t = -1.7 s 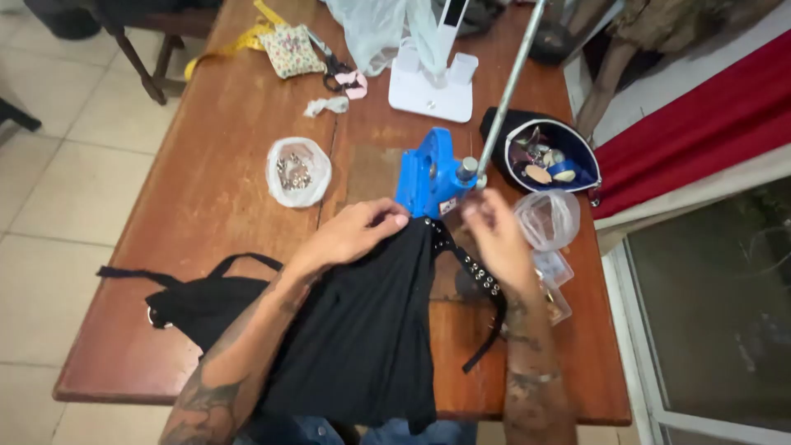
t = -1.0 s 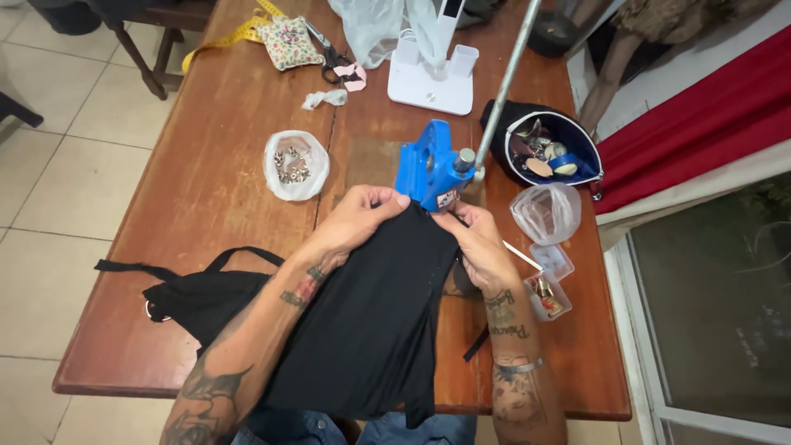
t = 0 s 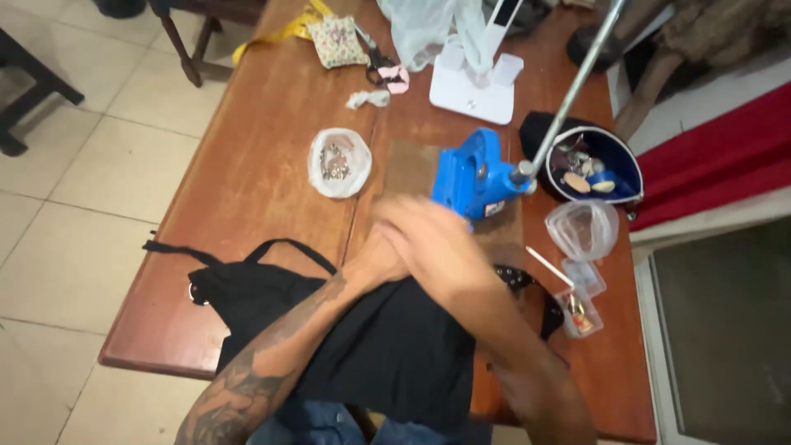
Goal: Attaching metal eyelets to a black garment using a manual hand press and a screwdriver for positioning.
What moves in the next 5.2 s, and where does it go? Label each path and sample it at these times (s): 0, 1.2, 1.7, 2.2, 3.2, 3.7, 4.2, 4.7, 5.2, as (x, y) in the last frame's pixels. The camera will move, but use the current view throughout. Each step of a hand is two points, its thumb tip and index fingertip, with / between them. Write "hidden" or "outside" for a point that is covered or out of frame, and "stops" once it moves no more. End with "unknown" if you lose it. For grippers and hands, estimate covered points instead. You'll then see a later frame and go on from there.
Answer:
black garment with straps: (371, 336) (370, 320) (376, 329) (379, 327) (378, 318) (381, 313) (378, 312) (382, 319) (385, 328)
small silver eyelet: hidden hidden (484, 256) (460, 224) (460, 220) hidden hidden hidden hidden
left hand: (442, 264)/(432, 256) (373, 218)/(381, 224) (439, 249)/(430, 242) (440, 247)/(429, 243) (451, 233)/(449, 230) (452, 215)/(450, 216) (443, 217)/(441, 220) (453, 219)/(463, 210) (464, 225)/(461, 215)
right hand: (389, 221)/(387, 211) (336, 160)/(331, 156) (488, 249)/(495, 236) (457, 220)/(467, 212) (468, 235)/(464, 231) (464, 214)/(459, 204) (461, 213)/(463, 210) (461, 213)/(464, 211) (525, 207)/(534, 192)

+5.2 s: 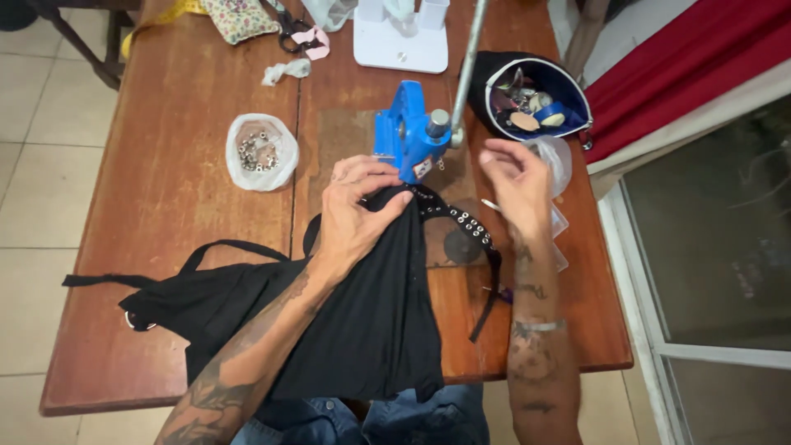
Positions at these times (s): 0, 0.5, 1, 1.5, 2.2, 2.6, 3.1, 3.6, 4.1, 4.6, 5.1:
metal press lever with blue grip: (472, 44) (472, 44) (472, 44) (472, 44) (472, 44) (472, 44) (472, 44) (472, 44) (472, 44) (472, 44) (547, 66)
right hand: (474, 160)/(481, 143) (461, 171)/(474, 155) (468, 164)/(476, 156) (471, 158)/(471, 157) (412, 185)/(414, 186) (412, 184)/(411, 184) (417, 191)/(409, 186) (420, 190)/(414, 186) (417, 186)/(414, 185) (519, 67)/(513, 75) outside

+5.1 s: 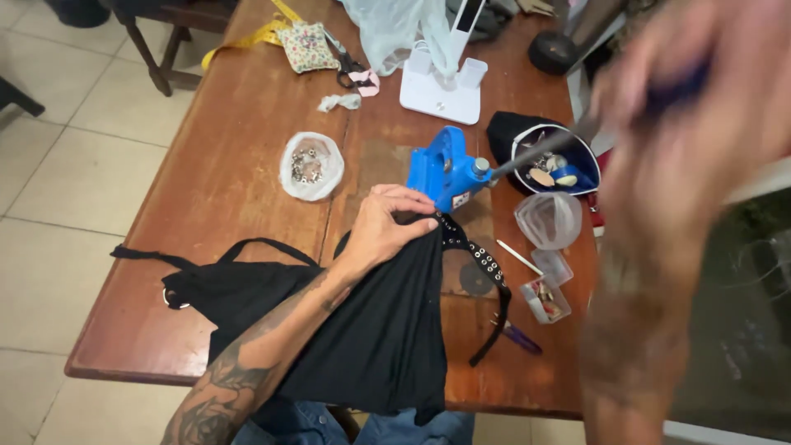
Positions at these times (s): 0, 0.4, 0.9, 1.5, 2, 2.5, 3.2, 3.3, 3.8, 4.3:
black garment with straps: (352, 324) (353, 333) (356, 325) (353, 318) (359, 310) (364, 307) (365, 307) (365, 306) (363, 309) (361, 320)
metal press lever with blue grip: (591, 126) (506, 255) (487, 274) (530, 84) stops
left hand: (436, 222)/(434, 211) (435, 224)/(432, 214) (437, 222)/(434, 212) (434, 218)/(435, 194) (420, 214)/(417, 221) (425, 208)/(423, 213) (440, 205)/(437, 206) (439, 208)/(438, 209) (413, 182)/(416, 200) (422, 226)/(421, 209)
right hand: (725, 12)/(673, 73) (570, 395)/(513, 382) (481, 422)/(473, 401) (584, 32)/(554, 16) (445, 217)/(443, 219) (443, 204)/(441, 205) (431, 210)/(440, 216) (435, 212)/(438, 212) (435, 208)/(435, 212) (448, 277)/(442, 271)

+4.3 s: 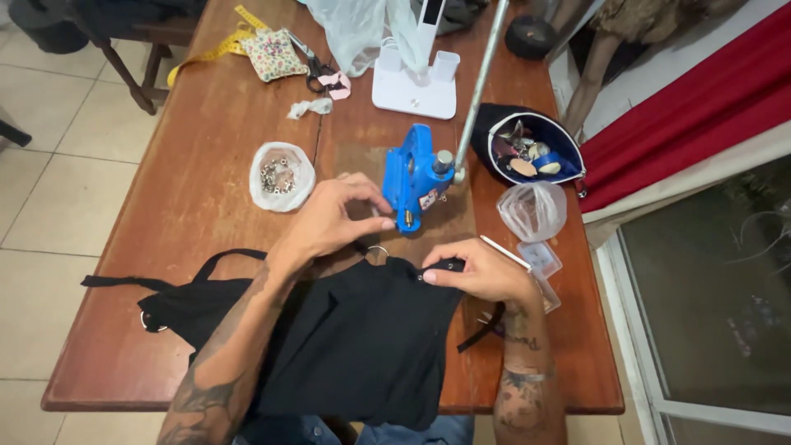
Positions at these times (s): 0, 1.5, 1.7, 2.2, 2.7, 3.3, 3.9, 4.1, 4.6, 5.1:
left hand: (394, 229)/(393, 212) (407, 254)/(405, 257) (399, 240)/(393, 243) (394, 248)/(394, 243) (397, 257)/(386, 248) (386, 252)/(380, 245) (398, 251)/(388, 246) (398, 249)/(388, 244) (398, 247)/(388, 245) (391, 246)/(379, 252)
right hand: (427, 280)/(422, 273) (436, 252)/(432, 249) (429, 248)/(435, 244) (425, 260)/(426, 235) (283, 183)/(279, 176) (277, 176)/(271, 173) (422, 222)/(428, 216) (416, 228)/(423, 222) (410, 215)/(420, 207) (353, 269)/(351, 254)

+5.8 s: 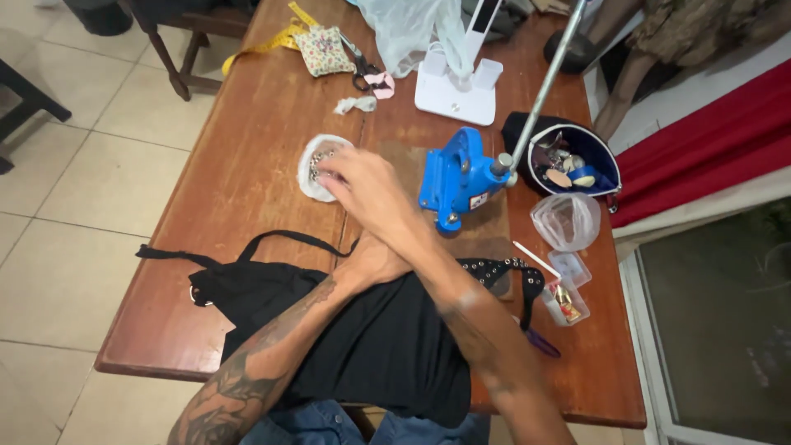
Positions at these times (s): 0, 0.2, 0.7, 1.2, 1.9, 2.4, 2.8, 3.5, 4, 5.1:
black garment with straps: (365, 334) (369, 330) (376, 321) (376, 316) (379, 316) (383, 317) (384, 319) (383, 322) (382, 319) (377, 322)
left hand: (423, 239)/(418, 234) (433, 250)/(430, 242) (439, 234)/(427, 239) (439, 210)/(434, 216) (446, 211)/(433, 218) (458, 222)/(453, 212) stops
right hand: (323, 180)/(317, 166) (426, 256)/(427, 252) (462, 242)/(457, 237) (453, 214)/(455, 217) (452, 212)/(455, 212) (455, 216)/(459, 216) (485, 194)/(501, 188) (494, 201)/(508, 198) (478, 208)/(478, 209) (453, 217)/(460, 209)

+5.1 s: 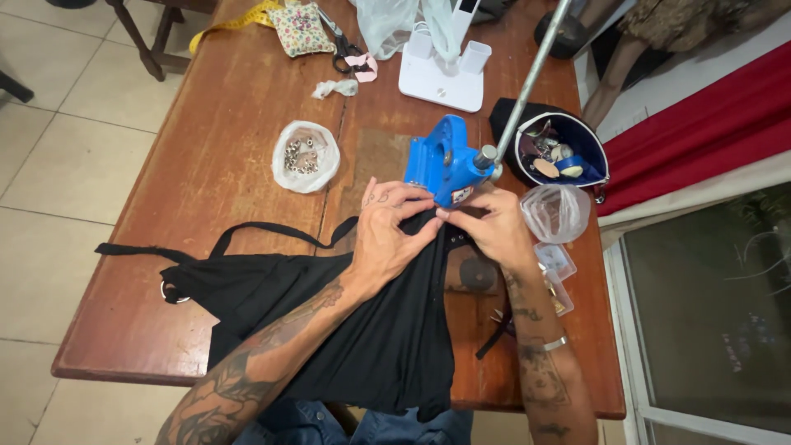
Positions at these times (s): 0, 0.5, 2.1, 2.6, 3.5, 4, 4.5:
black garment with straps: (356, 324) (354, 317) (332, 294) (334, 295) (350, 314) (353, 312) (356, 312)
metal press lever with blue grip: (534, 72) (534, 72) (515, 254) (499, 268) (519, 69) stops
left hand: (441, 221)/(436, 205) (452, 199)/(424, 126) (570, 412)/(562, 371) outside/(520, 384) (404, 171)/(403, 164) (415, 188)/(403, 198) (424, 202)/(421, 210)
right hand: (436, 213)/(444, 205) (432, 213)/(449, 211) (435, 213)/(477, 223) (440, 212)/(459, 208) (439, 224)/(441, 203) (449, 203)/(446, 200) (431, 204)/(432, 191)

